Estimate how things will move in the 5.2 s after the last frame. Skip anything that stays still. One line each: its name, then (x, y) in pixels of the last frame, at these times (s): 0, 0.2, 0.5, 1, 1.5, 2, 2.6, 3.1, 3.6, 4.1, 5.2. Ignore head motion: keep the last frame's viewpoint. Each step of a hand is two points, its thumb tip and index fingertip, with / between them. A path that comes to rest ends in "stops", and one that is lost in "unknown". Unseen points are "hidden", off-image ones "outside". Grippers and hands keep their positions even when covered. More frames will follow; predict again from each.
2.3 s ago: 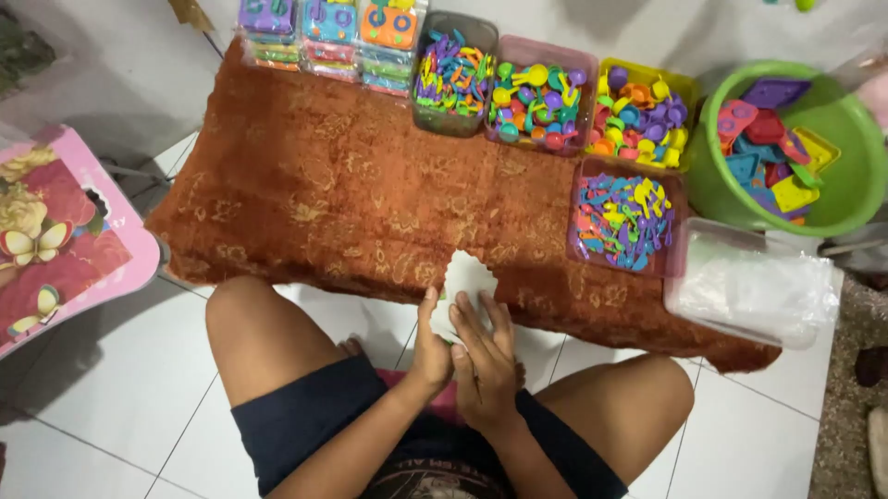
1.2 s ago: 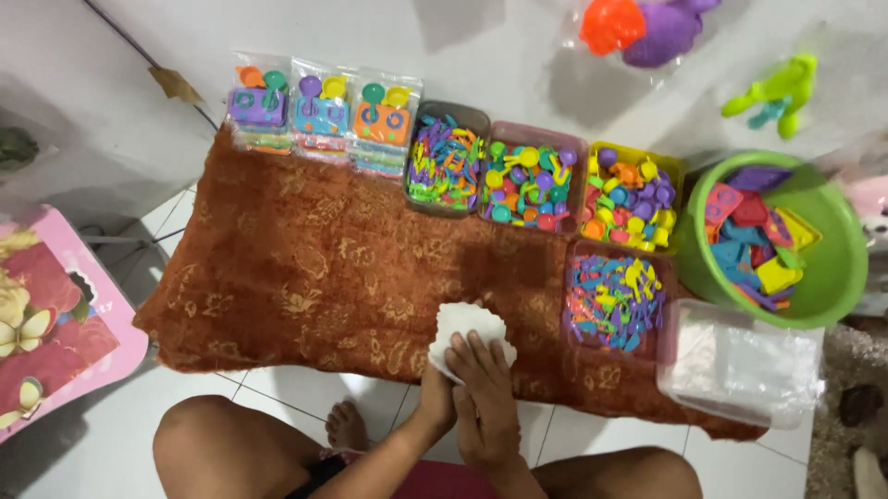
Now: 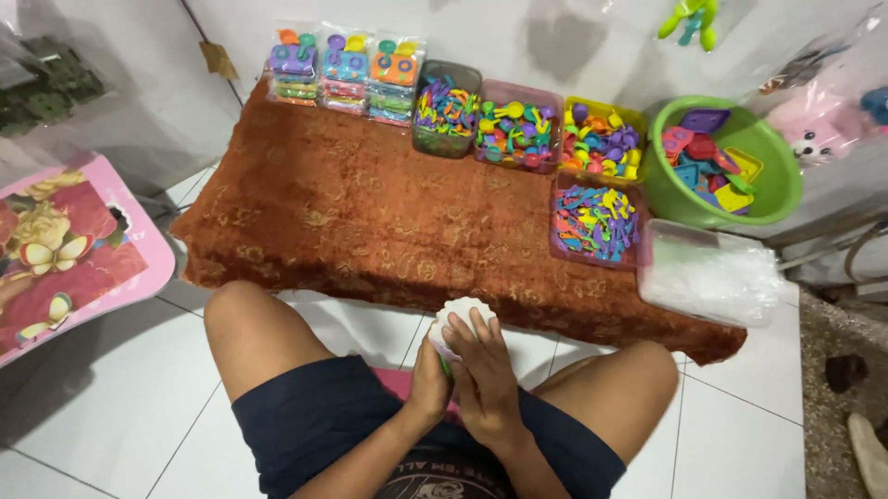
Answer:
green toy stove with purple burners: (445, 363) (448, 355) (431, 336) (436, 343) (424, 351) (414, 349) (411, 343) (454, 348) (454, 345) (452, 340) (437, 337)
purple and white wiping cloth: (462, 326) (468, 312) (459, 327) (454, 319) (448, 321) (437, 323) (434, 324) (465, 327) (471, 319) (511, 327) (462, 342)
left hand: (430, 331)/(454, 329) (423, 336)/(456, 324) (395, 320)/(435, 308) (407, 324)/(444, 308) (397, 325)/(438, 314) (388, 324)/(423, 314) (388, 317)/(431, 308) (447, 327)/(462, 334) (424, 312)/(460, 324) (420, 313)/(464, 321) (417, 322)/(445, 313)
right hand: (459, 368)/(442, 334) (470, 345)/(464, 316) (462, 358)/(464, 322) (458, 347)/(460, 316) (438, 364)/(432, 330) (436, 358)/(431, 328) (427, 375)/(417, 342) (470, 343)/(465, 355) (487, 335)/(476, 351) (515, 349)/(514, 343) (449, 358)/(456, 363)

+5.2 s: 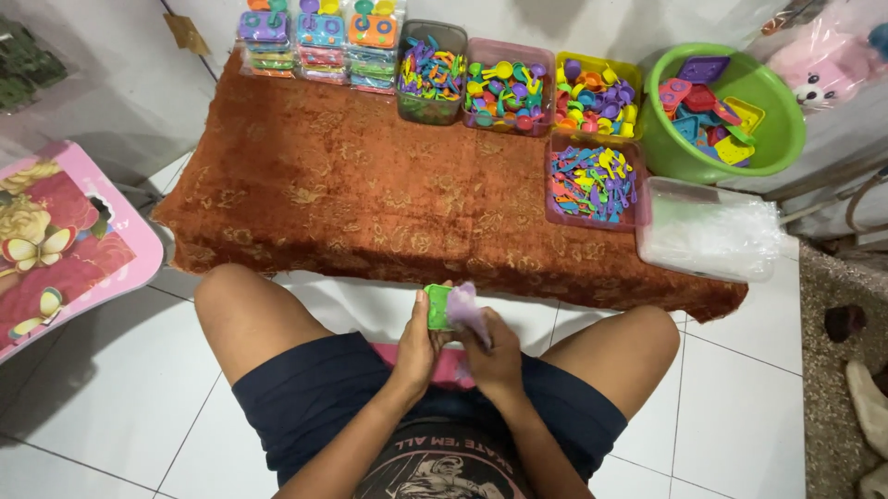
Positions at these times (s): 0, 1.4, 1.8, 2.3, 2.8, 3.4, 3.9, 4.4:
green toy stove with purple burners: (440, 306) (448, 316) (445, 326) (452, 321) (461, 321) (455, 339) (458, 341) (451, 338)
left hand: (419, 292)/(447, 282) (426, 289)/(462, 294) (425, 291)/(467, 298) (430, 290)/(467, 289) (431, 292)/(466, 303) (430, 303)/(476, 322) (434, 306)/(476, 331) (436, 301)/(472, 308)
right hand: (454, 327)/(460, 332) (470, 316)/(464, 304) (455, 323)/(445, 315) (479, 316)/(454, 301) (489, 301)/(475, 298) (460, 322)/(440, 320) (462, 321)/(442, 325) (461, 340)/(441, 323)

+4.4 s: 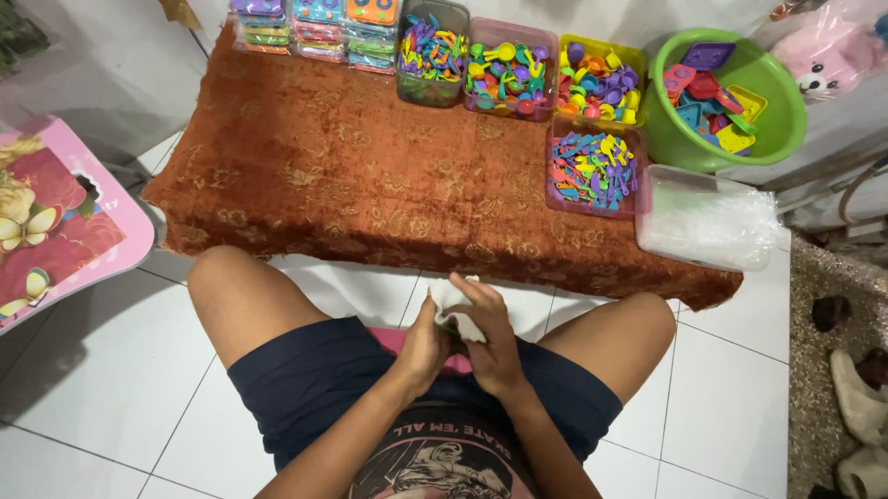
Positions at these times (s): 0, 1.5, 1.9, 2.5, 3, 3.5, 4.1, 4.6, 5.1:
green toy stove with purple burners: (450, 326) (424, 291) (433, 294) (432, 294) (431, 296) (422, 297) (423, 297) (427, 293) (434, 299)
purple and white wiping cloth: (457, 306) (492, 297) (452, 311) (451, 314) (459, 310) (434, 317) (432, 318) (434, 322) (451, 304)
left hand: (435, 289)/(471, 296) (389, 282)/(423, 254) (410, 296)/(437, 261) (405, 294)/(437, 264) (407, 295)/(434, 259) (403, 304)/(429, 263) (401, 305)/(429, 264) (405, 302)/(430, 265) (413, 290)/(433, 263)
right hand: (461, 329)/(440, 311) (508, 287)/(499, 297) (461, 333)/(439, 298) (460, 329)/(434, 311) (471, 326)/(451, 310) (442, 345)/(428, 314) (445, 334)/(423, 322) (441, 342)/(419, 329) (461, 303)/(445, 304)

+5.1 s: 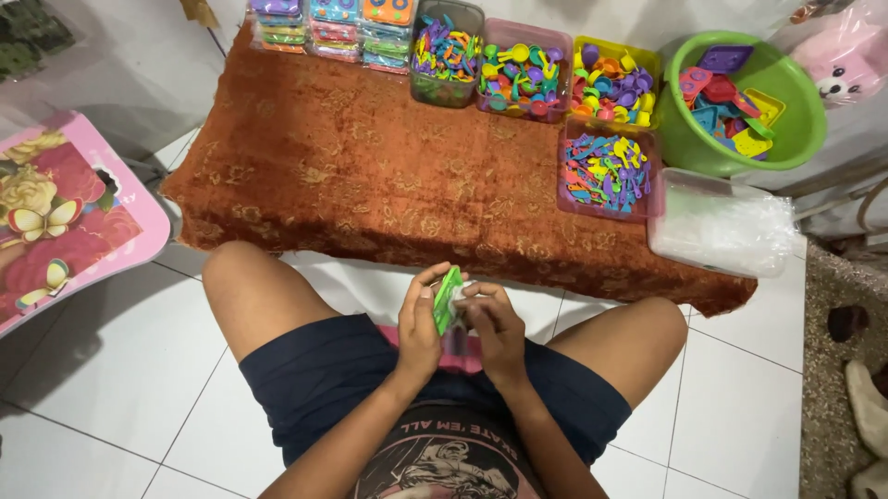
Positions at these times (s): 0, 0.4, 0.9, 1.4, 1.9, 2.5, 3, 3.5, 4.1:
green toy stove with purple burners: (445, 299) (454, 303) (466, 309) (458, 317) (457, 316) (458, 318) (460, 321) (474, 315) (474, 313)
purple and white wiping cloth: (462, 305) (466, 311) (507, 282) (482, 311) (485, 300) (491, 298) (497, 294) stops
left hand: (425, 291)/(445, 264) (432, 293)/(461, 275) (449, 296)/(480, 286) (433, 287)/(466, 284) (430, 287)/(464, 284) (435, 290)/(467, 283) (440, 294)/(471, 286) (474, 313)/(487, 279) (467, 302)/(493, 284)
right hand: (472, 304)/(456, 305) (461, 306)/(463, 297) (475, 302)/(480, 297) (465, 314)/(471, 309) (461, 317)/(469, 312) (461, 305)/(469, 302) (476, 297)/(484, 296) (491, 294)/(489, 284) (488, 301)/(485, 297)

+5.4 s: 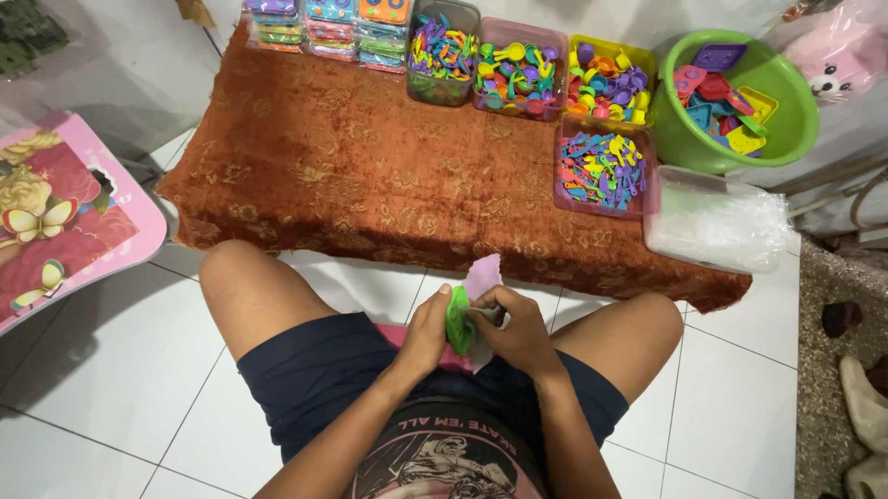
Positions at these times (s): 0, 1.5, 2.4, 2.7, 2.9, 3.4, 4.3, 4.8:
green toy stove with purple burners: (458, 320) (457, 321) (465, 325) (466, 326) (465, 324) (469, 336) (467, 322) (460, 325)
purple and white wiping cloth: (484, 298) (486, 304) (501, 291) (498, 295) (496, 296) (494, 292) (500, 284) (478, 282)
left hand: (445, 289)/(466, 311) (442, 285)/(474, 290) (459, 295)/(480, 286) (460, 295)/(480, 288) (459, 293)/(479, 287) (470, 304)/(487, 317) (456, 291)/(492, 291) (453, 284)/(482, 322)
right hand: (470, 318)/(477, 313) (474, 304)/(479, 310) (482, 298)/(482, 296) (486, 300)/(487, 283) (479, 306)/(480, 294) (477, 302)/(475, 296) (480, 301)/(481, 300) (469, 305)/(469, 302)

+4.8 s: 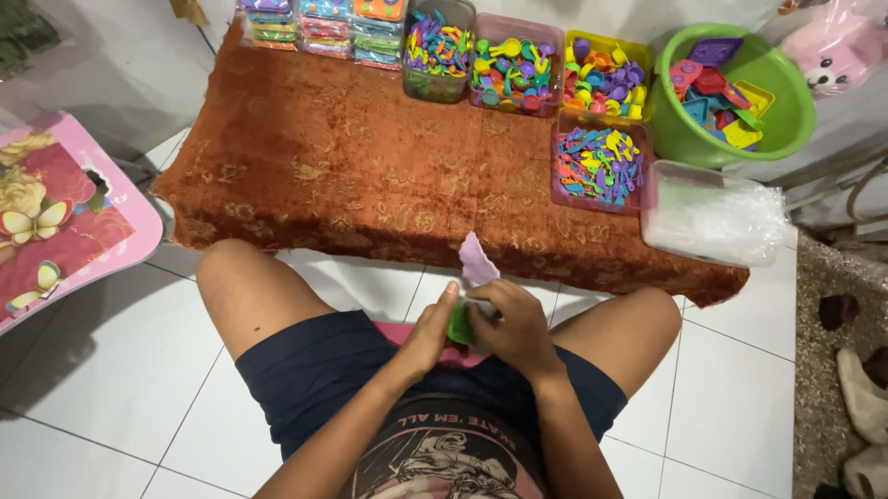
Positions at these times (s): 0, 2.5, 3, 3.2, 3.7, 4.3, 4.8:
green toy stove with purple burners: (459, 323) (473, 188) stops
purple and white wiping cloth: (477, 280) hidden hidden hidden (461, 247) (481, 245) (491, 268)
small yellow toy cup: hidden hidden hidden hidden (555, 138) (480, 230) hidden
right hand: (468, 303)/(468, 300) (616, 123)/(617, 124) (615, 100)/(638, 85) (619, 97)/(637, 81) (552, 152)/(566, 135) (524, 262)/(525, 251) (491, 299)/(499, 274)

